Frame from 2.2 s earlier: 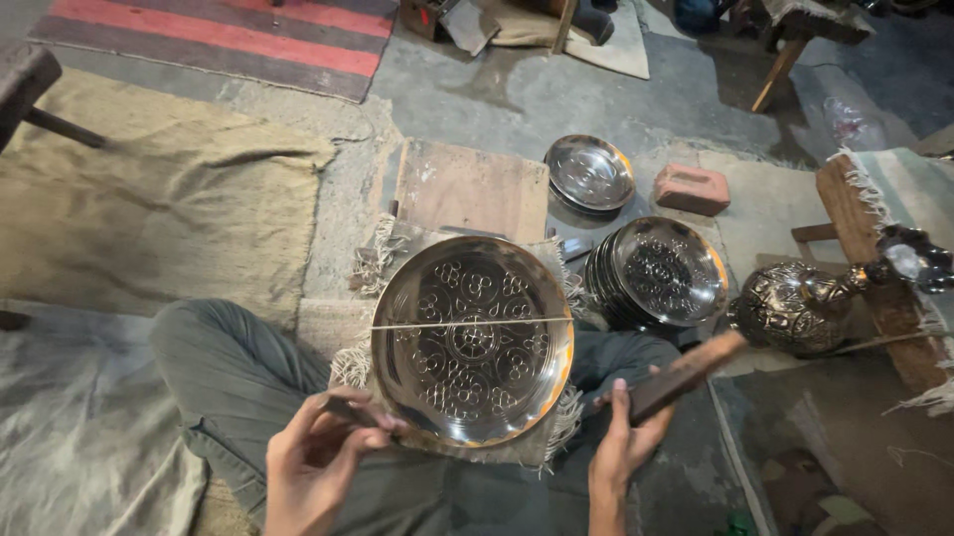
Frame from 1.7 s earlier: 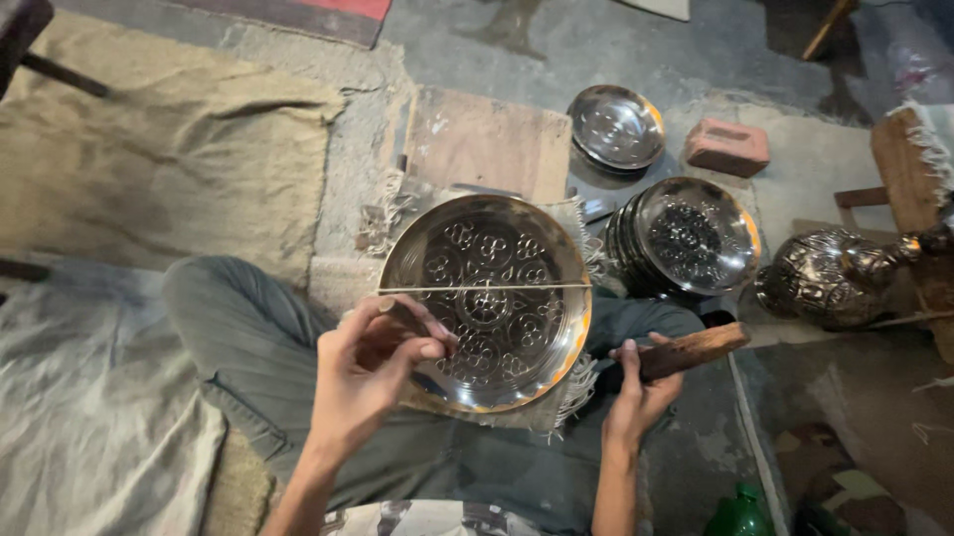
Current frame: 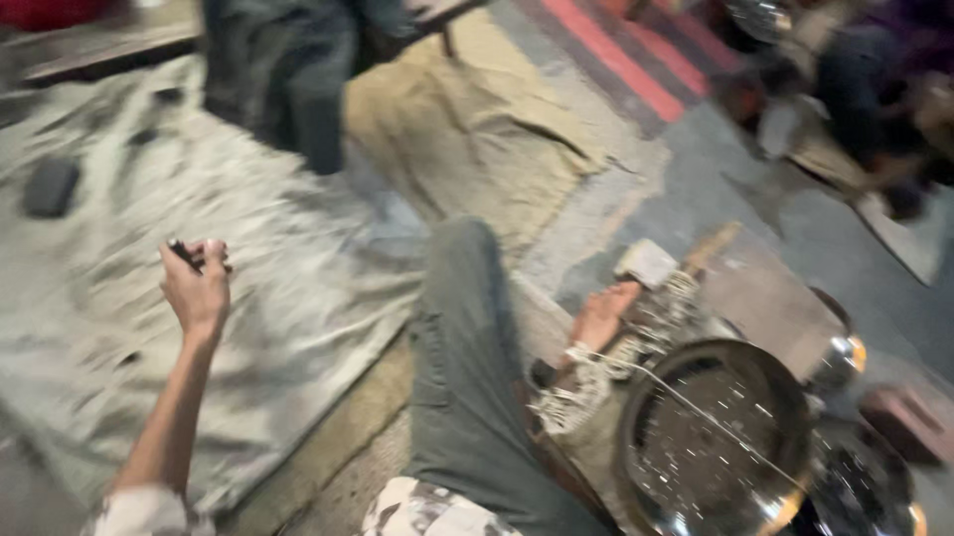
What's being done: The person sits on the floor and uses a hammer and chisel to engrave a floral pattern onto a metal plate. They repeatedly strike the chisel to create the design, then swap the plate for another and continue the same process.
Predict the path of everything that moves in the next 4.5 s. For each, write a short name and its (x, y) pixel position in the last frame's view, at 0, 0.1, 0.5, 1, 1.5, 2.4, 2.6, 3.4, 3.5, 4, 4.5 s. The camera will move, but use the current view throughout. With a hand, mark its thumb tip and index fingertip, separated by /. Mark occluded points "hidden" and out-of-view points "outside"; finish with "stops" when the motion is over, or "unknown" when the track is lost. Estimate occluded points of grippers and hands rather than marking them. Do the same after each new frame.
metal chisel: (186, 256) (264, 255) (685, 366) (730, 447) (688, 453) (656, 459) (656, 460) (692, 481) (701, 489) (690, 507) outside
wooden mallet stick: hidden hidden outside outside outside (737, 460) (741, 466) outside outside outside outside
left hand: (218, 213)/(198, 226) (301, 221)/(273, 220) (681, 407)/(690, 357) (721, 477)/(736, 453) (673, 468)/(700, 449) (658, 461)/(673, 447) (650, 466)/(676, 446) (664, 492)/(710, 482) (672, 497)/(707, 488) (649, 489)/(702, 506) (665, 508)/(710, 531)

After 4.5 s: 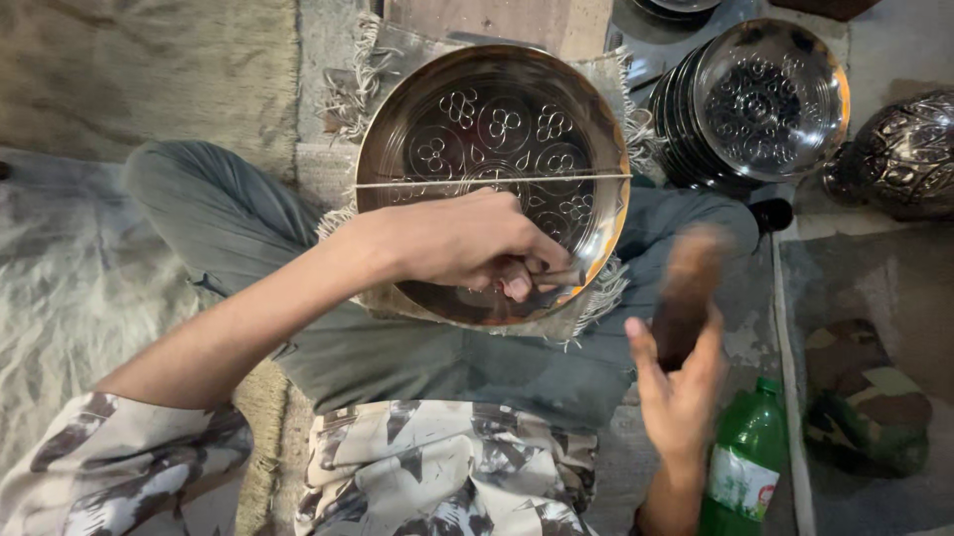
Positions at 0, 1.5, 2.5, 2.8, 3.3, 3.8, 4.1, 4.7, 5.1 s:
metal chisel: (552, 278) (477, 219) (538, 255) (546, 270) (554, 264) (376, 228) (238, 200) (305, 166) (184, 212)
wooden mallet stick: (686, 301) (685, 107) (740, 234) (628, 309) (783, 282) (781, 244) (657, 257) (576, 368) (576, 368)
floral engraved metal plate: (493, 186) (493, 186) (493, 186) (493, 186) (493, 186) (493, 186) (493, 186) (490, 200) (428, 264)
left hand: (490, 287)/(541, 277) (470, 247)/(473, 226) (480, 285)/(542, 239) (490, 283)/(544, 257) (491, 276)/(562, 256) (456, 243)/(482, 205) (279, 213)/(270, 201) (355, 169)/(322, 148) (234, 229)/(201, 217)
right hand: (637, 322)/(696, 288) (605, 181)/(596, 84) (639, 284)/(690, 212) (620, 322)/(657, 281) (661, 285)/(759, 237) (680, 276)/(754, 229) (639, 292)/(678, 252) (612, 208)/(609, 205) (600, 303)/(597, 285)

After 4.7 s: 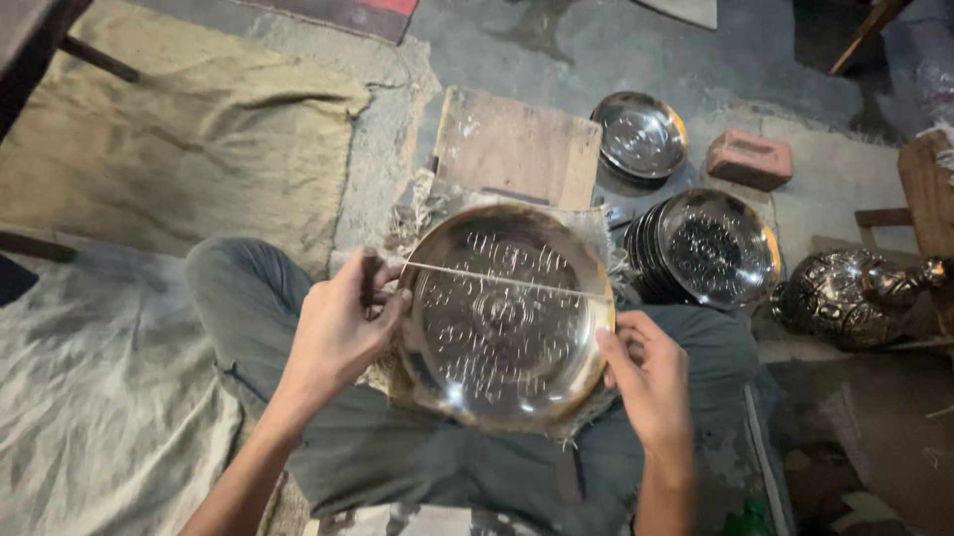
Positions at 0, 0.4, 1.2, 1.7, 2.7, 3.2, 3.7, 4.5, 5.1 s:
metal chisel: (368, 283) (271, 312) hidden hidden (436, 321) (447, 333) (442, 382) (437, 374) (433, 371)
floral engraved metal plate: (504, 317) (443, 366) (135, 403) stops
metal plate with plain circles: (639, 136) (639, 136) (639, 136) (642, 123) (644, 131) (678, 81) (500, 255) (658, 7) (584, 74)
thin white string: (504, 280) (504, 280) (504, 280) (504, 280) (495, 322) (503, 329) (473, 370) (502, 346) (498, 336)
left hand: (406, 288)/(383, 270) (304, 327)/(282, 317) (168, 336)/(139, 322) (239, 305)/(204, 281) (423, 333)/(432, 305) (452, 358)/(436, 328) (440, 389)/(445, 369) (449, 380)/(444, 360) (448, 364)/(433, 358)
right hand: (602, 331)/(598, 328) (595, 409)/(592, 394) (586, 139)/(617, 126) (640, 123)/(629, 143) (657, 134)/(666, 133) (712, 170)/(740, 123) (603, 257)/(607, 212) (719, 74)/(752, 71) (671, 109)/(700, 98)

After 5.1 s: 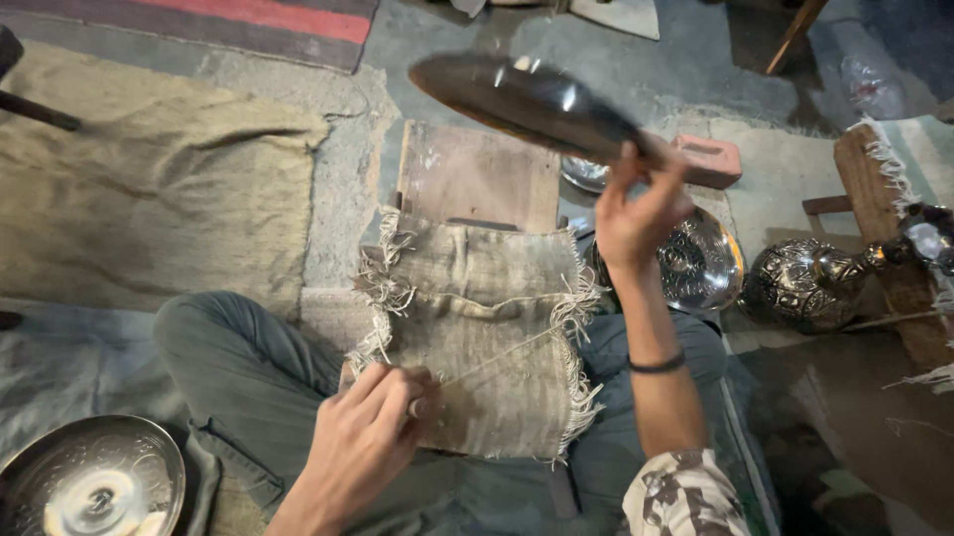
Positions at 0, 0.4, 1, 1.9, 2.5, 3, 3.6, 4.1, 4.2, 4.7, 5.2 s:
metal chisel: (416, 408) (405, 384) (342, 299) (339, 320) (506, 325) (519, 333) (515, 344) (507, 343) (506, 343) (520, 357) (519, 369)
wooden mallet stick: (563, 491) (563, 491) (563, 491) (563, 491) (609, 416) (653, 374) (532, 327) (602, 335) (540, 323) (612, 362) (631, 352)
metal plate with plain circles: (537, 107) (473, 253) (470, 309) (479, 333) stops
thin white string: (477, 366) (471, 353) (469, 318) (484, 332) stops
left hand: (430, 399)/(415, 395) (438, 359)/(413, 362) (400, 318)/(353, 279) (351, 318)/(357, 292) (500, 368)/(509, 336) (485, 365)/(513, 331) (486, 367)/(517, 333) (491, 371)/(511, 341) (493, 366)/(507, 339) (460, 368)/(525, 347) (467, 374)/(526, 358)
right hand: (620, 136)/(646, 125) (567, 257)/(566, 234) (542, 323)/(581, 250) (617, 358)/(629, 335) (630, 408)/(629, 386) (619, 422)/(636, 389) (579, 351)/(589, 306) (572, 355)/(616, 287) (565, 374)/(595, 306) (576, 414)/(623, 363) (581, 393)/(623, 352)

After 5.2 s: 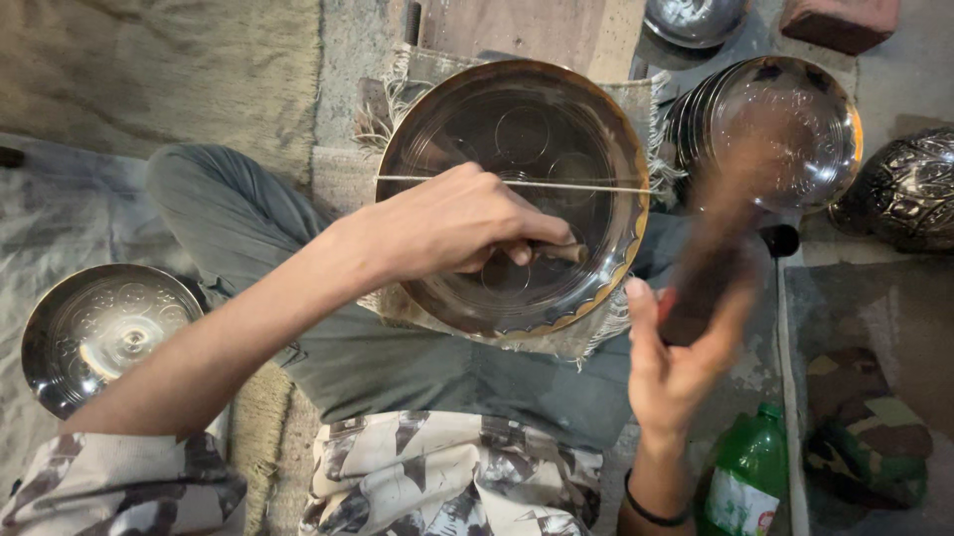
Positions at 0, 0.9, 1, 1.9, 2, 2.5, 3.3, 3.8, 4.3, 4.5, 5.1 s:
metal chisel: (556, 250) (521, 193) (510, 196) (480, 204) (474, 195) (468, 190) (521, 192) (547, 209) (552, 226) (546, 225) (528, 248)
wooden mallet stick: (723, 238) (628, 147) (515, 152) (520, 162) (565, 116) (531, 80) (641, 132) (583, 191) (774, 227) (589, 218) (680, 269)
left hand: (492, 250)/(567, 237) (470, 244)/(509, 181) (475, 240)/(501, 179) (477, 230)/(482, 197) (480, 221)/(477, 188) (479, 213)/(469, 174) (480, 236)/(514, 191) (497, 246)/(535, 209) (494, 252)/(547, 216) (508, 254)/(542, 222) (489, 274)/(531, 235)
right hand: (630, 287)/(699, 241) (615, 212)/(617, 147) (615, 224)/(573, 147) (589, 224)/(569, 130) (586, 203)/(602, 95) (647, 125)/(639, 31) (622, 201)/(668, 106) (636, 238)/(680, 173) (632, 252)/(682, 189) (618, 265)/(683, 188) (620, 342)/(719, 279)

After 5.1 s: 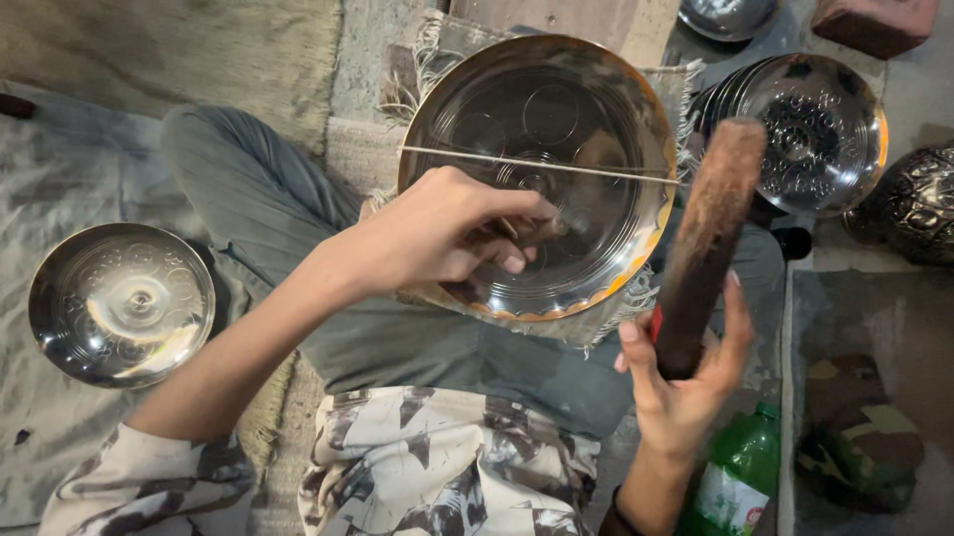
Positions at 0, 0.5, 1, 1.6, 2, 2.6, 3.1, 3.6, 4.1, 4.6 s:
metal chisel: (544, 229) (548, 245) (547, 244) (509, 209) (477, 206) (506, 202) (521, 197) (515, 204) (536, 212) (543, 243)
wooden mallet stick: (705, 250) (608, 253) (609, 239) (560, 190) (538, 161) (666, 141) (656, 132) (600, 155) (608, 199) (609, 270)
left hand: (503, 254)/(549, 216) (491, 267)/(562, 230) (483, 266)/(559, 232) (464, 259)/(512, 202) (468, 242)/(477, 193) (479, 237)/(508, 203) (479, 243)/(506, 206) (475, 247)/(508, 205) (488, 249)/(526, 207) (497, 268)/(546, 234)
right hand: (628, 330)/(732, 273) (614, 312)/(674, 277) (614, 306)/(707, 233) (614, 245)/(623, 156) (583, 210)/(559, 120) (616, 231)/(703, 110) (615, 226)/(642, 147) (619, 222)/(668, 116) (619, 264)/(684, 171) (614, 332)/(683, 276)

